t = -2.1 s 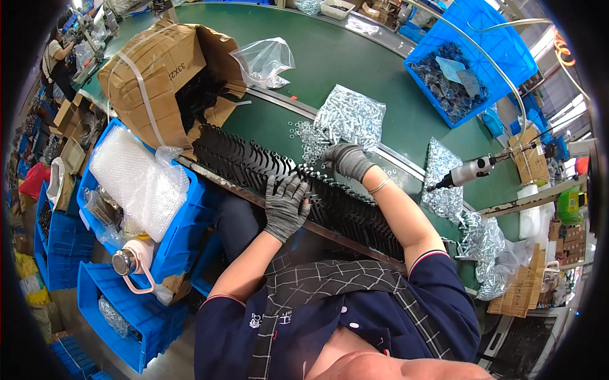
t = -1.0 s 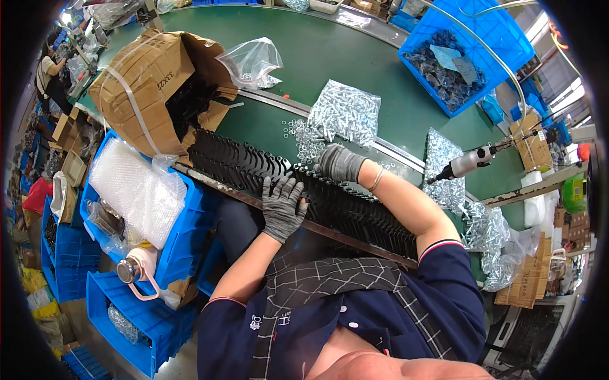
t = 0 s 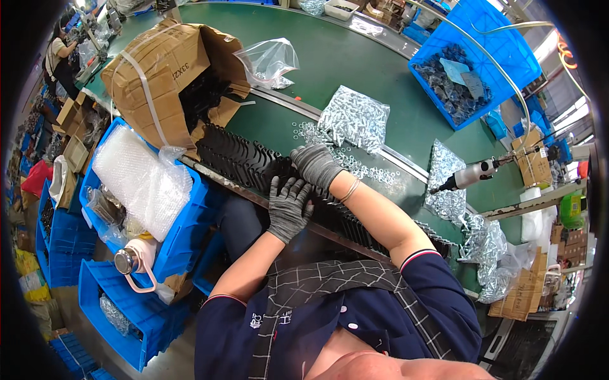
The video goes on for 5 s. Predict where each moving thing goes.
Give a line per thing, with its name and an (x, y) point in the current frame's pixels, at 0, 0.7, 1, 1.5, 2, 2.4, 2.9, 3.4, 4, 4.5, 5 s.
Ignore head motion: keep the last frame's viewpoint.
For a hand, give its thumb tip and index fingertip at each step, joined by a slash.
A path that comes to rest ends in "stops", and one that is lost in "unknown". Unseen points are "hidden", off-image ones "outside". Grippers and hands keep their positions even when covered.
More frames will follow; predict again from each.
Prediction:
small silver bolt: hidden hidden hidden hidden (341, 145) (333, 162) (324, 164) (288, 158) (287, 159) hidden hidden
right hand: (299, 162)/(297, 159) (288, 162)/(295, 153) (285, 160)/(297, 154) (334, 143)/(338, 142) (346, 146)/(347, 143) (338, 164)/(334, 161) (335, 174)/(336, 168) (290, 160)/(291, 154) (288, 160)/(293, 153) (293, 159)/(295, 152) (291, 157)/(300, 149)

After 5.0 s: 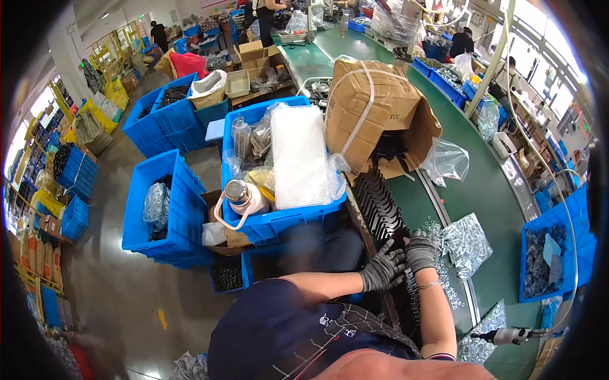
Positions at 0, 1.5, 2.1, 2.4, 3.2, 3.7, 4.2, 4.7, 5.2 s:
small silver bolt: hidden hidden (428, 263) (425, 258) (402, 234) (399, 233) (399, 231) hidden hidden
left hand: (401, 278)/(409, 262) (396, 280)/(402, 262) (397, 279)/(403, 262) (396, 275)/(402, 259) (395, 276)/(402, 258) (396, 276)/(401, 260) (394, 276)/(400, 260) (394, 273)/(399, 251) (393, 268)/(398, 253)
right hand: (407, 238)/(416, 237) (435, 249)/(436, 246) (428, 265)/(427, 263) (428, 263)/(426, 259) (405, 238)/(406, 235) (401, 237)/(406, 234) (398, 234)/(405, 231) (423, 229)/(429, 237) (434, 253)/(434, 247)

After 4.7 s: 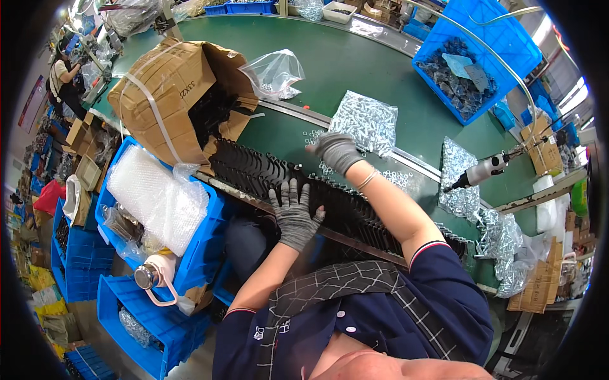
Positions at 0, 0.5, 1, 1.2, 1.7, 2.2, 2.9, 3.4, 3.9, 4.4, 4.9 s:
small silver bolt: hidden (339, 153) (339, 159) (334, 163) (340, 168) (308, 159) (296, 163) (296, 164) stops
right hand: (311, 147)/(325, 147) (342, 155)/(339, 150) (346, 167)/(341, 165) (340, 167)/(337, 164) (345, 172)/(343, 166) (312, 160)/(312, 155) (296, 164)/(299, 159) (299, 166)/(298, 162) (298, 166)/(298, 162) (299, 163)/(296, 159) (303, 166)/(301, 161)

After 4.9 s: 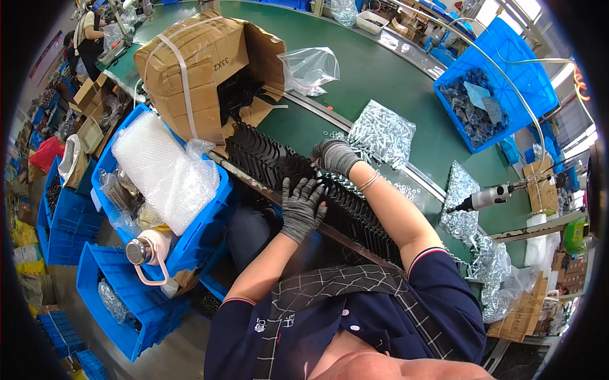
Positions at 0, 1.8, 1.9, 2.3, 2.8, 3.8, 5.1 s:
right hand: (316, 165)/(314, 160) (308, 166)/(308, 157) (308, 166)/(311, 161) (305, 165)/(311, 158) (306, 160)/(309, 153) (363, 155)/(364, 154) (355, 175)/(340, 158)

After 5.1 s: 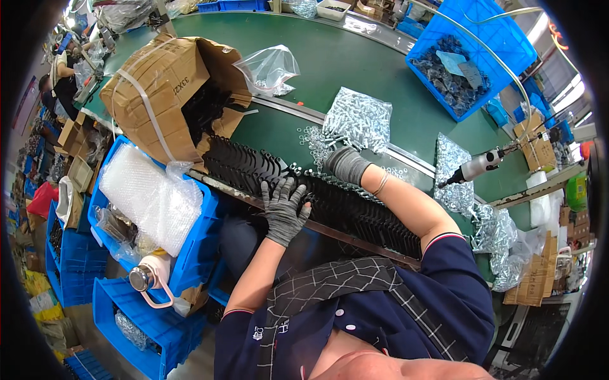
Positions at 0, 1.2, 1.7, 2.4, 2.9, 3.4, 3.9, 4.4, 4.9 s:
small silver bolt: (324, 166) (275, 160) hidden hidden hidden hidden hidden hidden hidden
small silver bolt: hidden hidden hidden hidden (332, 150) (323, 159) (304, 147) (271, 157) (268, 155)
right hand: (334, 168)/(317, 153) (276, 162)/(280, 155) (273, 158)/(280, 148) (320, 147)/(330, 143) (334, 154)/(338, 149) (331, 164)/(318, 147) (306, 150)/(306, 146) (277, 160)/(274, 158) (274, 161)/(274, 156)

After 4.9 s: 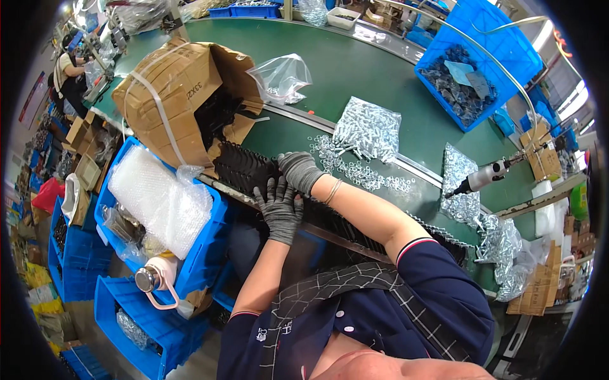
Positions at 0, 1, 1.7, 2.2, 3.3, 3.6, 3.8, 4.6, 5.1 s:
small silver bolt: hidden hidden hidden (330, 169) (331, 169) (326, 169) (294, 158) (275, 169) hidden
right hand: (285, 168)/(284, 164) (284, 169)/(283, 155) (342, 149)/(341, 146) (337, 173)/(335, 171) (337, 169)/(330, 167) (336, 174)/(334, 171) (299, 159)/(299, 156) (281, 170)/(277, 170) (279, 164)/(276, 161)

